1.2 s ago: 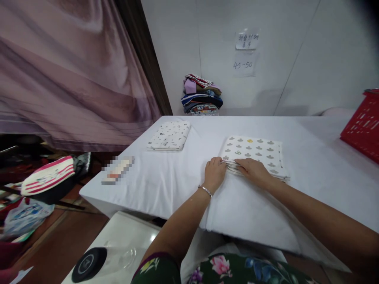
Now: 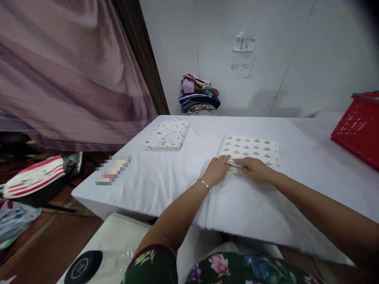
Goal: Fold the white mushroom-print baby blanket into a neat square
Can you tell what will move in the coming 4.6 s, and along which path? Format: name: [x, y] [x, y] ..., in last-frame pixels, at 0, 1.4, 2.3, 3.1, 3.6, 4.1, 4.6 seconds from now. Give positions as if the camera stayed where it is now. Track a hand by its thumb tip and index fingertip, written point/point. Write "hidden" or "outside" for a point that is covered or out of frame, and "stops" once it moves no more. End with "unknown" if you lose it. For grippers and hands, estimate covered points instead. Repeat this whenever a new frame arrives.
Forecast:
left hand: [228, 167]/[229, 168] [233, 168]/[233, 171] [228, 168]/[230, 169] [230, 167]/[232, 168] [256, 172]/[256, 172] [255, 173]/[256, 174] [274, 177]/[273, 177]
right hand: [243, 168]/[233, 161] [245, 144]/[242, 142] [226, 135]/[231, 137] [259, 142]/[262, 144] [257, 141]/[261, 143] stops

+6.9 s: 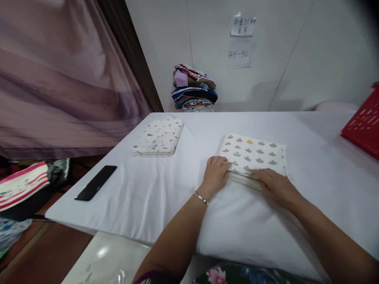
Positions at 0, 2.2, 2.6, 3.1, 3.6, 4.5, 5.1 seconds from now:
folded white mushroom-print baby blanket: [252, 156] [252, 163] [242, 158] [242, 154] [240, 152] stops
left hand: [227, 170]/[232, 166] [220, 163]/[213, 147] [210, 141]/[205, 136] [210, 158]/[210, 154] [217, 164]/[216, 161] [205, 144]/[208, 138] [206, 143]/[209, 140]
right hand: [263, 181]/[248, 171] [271, 151]/[272, 148] [270, 165]/[270, 172] [243, 191]/[233, 172] [218, 160]/[213, 151] [216, 167]/[210, 156] [217, 179]/[210, 162]

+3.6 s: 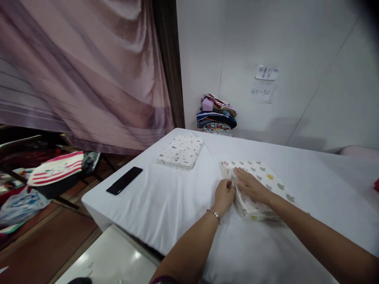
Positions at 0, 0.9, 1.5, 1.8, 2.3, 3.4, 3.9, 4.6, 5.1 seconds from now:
folded white mushroom-print baby blanket: [258, 181] [259, 181] [258, 181] [259, 180] [257, 186] [259, 186] [260, 189] stops
left hand: [234, 187]/[233, 185] [223, 165]/[226, 160] [224, 165]/[227, 162] [225, 164]/[228, 160] [245, 178]/[242, 168] [238, 191]/[231, 173] [238, 192]/[235, 181] [235, 205]/[240, 203] [245, 211]/[247, 210]
right hand: [236, 184]/[231, 173] [233, 190]/[228, 178] [233, 203]/[227, 184] [232, 201]/[226, 183] [267, 184]/[261, 176] [283, 198]/[285, 188] [291, 218]/[285, 201] [284, 231]/[275, 223] [282, 231]/[274, 222]

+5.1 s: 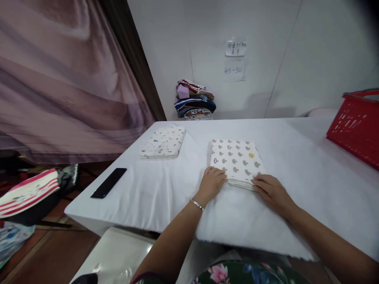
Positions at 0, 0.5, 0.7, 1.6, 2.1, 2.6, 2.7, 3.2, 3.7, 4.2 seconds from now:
folded white mushroom-print baby blanket: [236, 160] [237, 159] [236, 159] [235, 160] [236, 158] [236, 161] [236, 161] [237, 163] [242, 159] [243, 156]
left hand: [226, 180]/[228, 178] [231, 179]/[232, 179] [232, 179]/[230, 180] [228, 183]/[232, 181] [228, 173]/[228, 167] [225, 175]/[228, 167] [225, 175]/[228, 168] [213, 169]/[211, 160] [231, 179]/[226, 167] [220, 166]/[220, 161]
right hand: [257, 187]/[251, 182] [256, 183]/[249, 180] [258, 183]/[248, 181] [257, 185]/[248, 174] [242, 186]/[236, 171] [240, 157]/[242, 152] [243, 155]/[244, 150] [250, 157]/[257, 148] [246, 152]/[246, 143] [227, 164]/[225, 155]

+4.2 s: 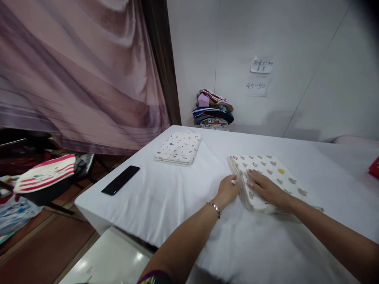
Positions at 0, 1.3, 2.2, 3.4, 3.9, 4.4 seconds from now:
folded white mushroom-print baby blanket: [269, 177] [267, 177] [268, 177] [263, 180] [269, 180] [279, 184]
left hand: [240, 183]/[239, 177] [231, 160]/[235, 157] [228, 159]/[229, 156] [258, 179]/[254, 172] [243, 180]/[236, 172] [255, 192]/[256, 190]
right hand: [249, 183]/[245, 171] [243, 189]/[238, 174] [242, 189]/[236, 176] [285, 192]/[283, 183] unknown

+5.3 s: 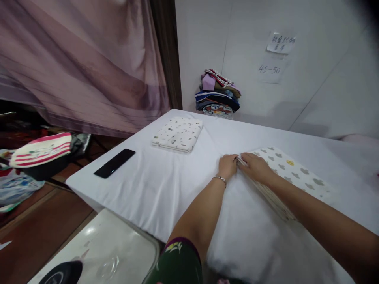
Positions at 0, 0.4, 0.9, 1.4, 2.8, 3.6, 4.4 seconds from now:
right hand: [242, 165]/[239, 160] [244, 160]/[236, 157] [244, 159]/[238, 155] [245, 163]/[237, 154] [245, 157]/[240, 153] [256, 156]/[256, 151] [247, 173]/[242, 160]

